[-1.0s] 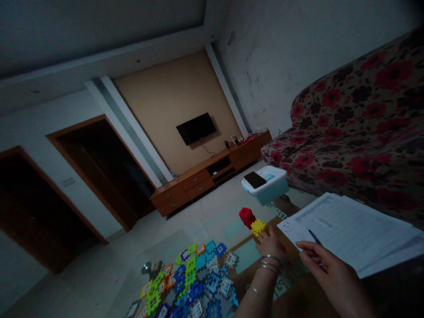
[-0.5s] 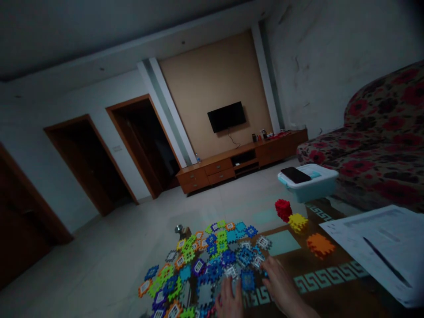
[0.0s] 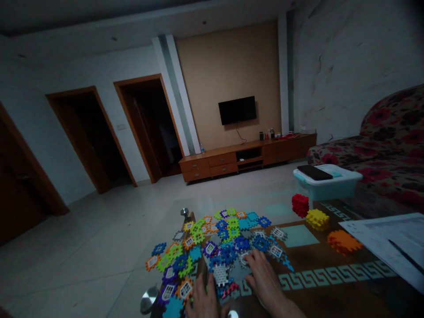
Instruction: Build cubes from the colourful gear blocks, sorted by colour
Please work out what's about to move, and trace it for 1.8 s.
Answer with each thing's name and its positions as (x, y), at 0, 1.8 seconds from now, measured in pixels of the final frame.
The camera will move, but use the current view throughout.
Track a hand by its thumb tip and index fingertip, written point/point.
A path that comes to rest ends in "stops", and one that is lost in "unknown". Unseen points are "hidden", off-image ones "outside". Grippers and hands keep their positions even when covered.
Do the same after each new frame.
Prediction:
stack of plain grey gear tiles: (221, 274) (244, 315)
left hand: (217, 311)/(210, 276) outside/(230, 285)
right hand: (254, 278)/(245, 265) (232, 248)/(220, 243)

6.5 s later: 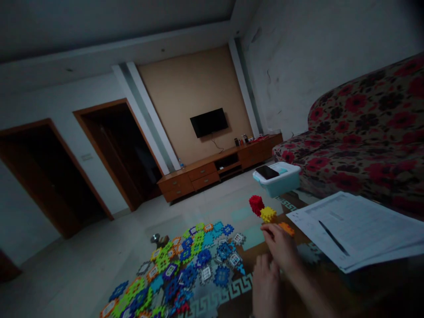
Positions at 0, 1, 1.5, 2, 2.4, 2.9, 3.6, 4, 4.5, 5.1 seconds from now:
grey gear tile with white window: hidden hidden (217, 246) (217, 246) (217, 246) (217, 246) (217, 246) (217, 246) (218, 250) (204, 293)
right hand: (265, 231)/(259, 232) (224, 283)/(220, 275) (219, 285)/(215, 282) (227, 280)/(227, 285) (226, 275)/(219, 261) (218, 268)/(218, 269) (223, 283)/(220, 288) (221, 265)/(218, 257) (220, 253)/(219, 247) (209, 306)/(200, 284)

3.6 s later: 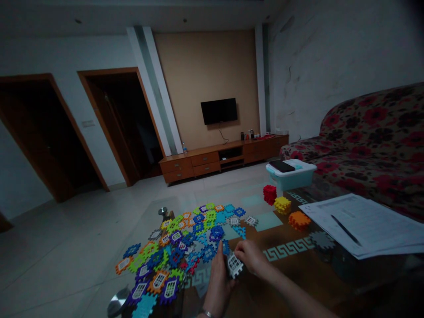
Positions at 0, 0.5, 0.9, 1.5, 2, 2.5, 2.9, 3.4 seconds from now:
grey gear tile with white window: (233, 221) (233, 221) (232, 226) (228, 256) hidden hidden hidden hidden
grey gear tile with white window: (251, 221) (251, 221) (251, 221) (251, 221) (249, 223) (246, 225) (230, 265) hidden
left hand: (230, 286)/(219, 244) (235, 286)/(233, 255) (235, 279)/(229, 255) (193, 264)/(198, 250) (194, 254)/(196, 251) (190, 256)/(197, 248) (190, 257)/(194, 251) (211, 304)/(212, 277)
right hand: (238, 253)/(235, 257) (236, 238)/(231, 232) (232, 229)/(231, 224) (229, 269)/(220, 251) (239, 225)/(239, 220) (245, 231)/(236, 216) (234, 285)/(216, 261) (240, 291)/(221, 260)

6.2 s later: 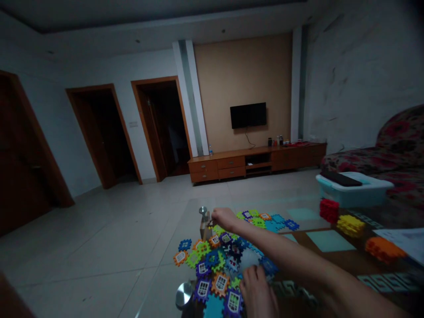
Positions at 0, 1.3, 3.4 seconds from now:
stack of grey window gear tiles: hidden (310, 276) (310, 211)
left hand: (266, 287)/(260, 265) (315, 302)/(298, 255) (292, 236)/(286, 222)

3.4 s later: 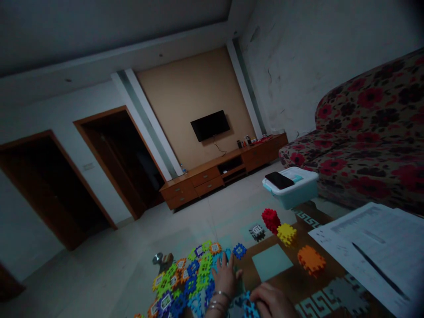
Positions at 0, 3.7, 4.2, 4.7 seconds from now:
light blue gear tile: hidden hidden (225, 273) (226, 286)
left hand: (238, 275)/(234, 255) (182, 303)/(187, 293) (205, 285)/(207, 275) (202, 310)/(202, 277)
right hand: (261, 306)/(248, 307) (220, 269)/(213, 268) (229, 288)/(225, 281) (230, 298)/(225, 275)

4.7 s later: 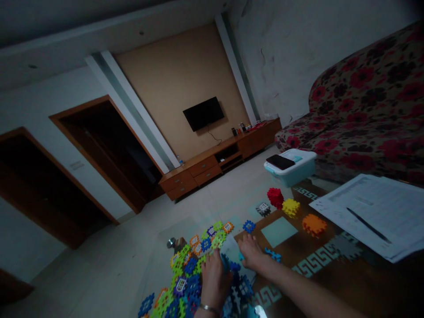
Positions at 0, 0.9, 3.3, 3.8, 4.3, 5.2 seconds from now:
stack of light blue gear tiles: (225, 263) outside outside outside outside outside
left hand: (224, 276)/(219, 252) outside/(231, 308) outside/(253, 305) unknown
right hand: (246, 264)/(239, 247) outside outside/(197, 315) outside unknown

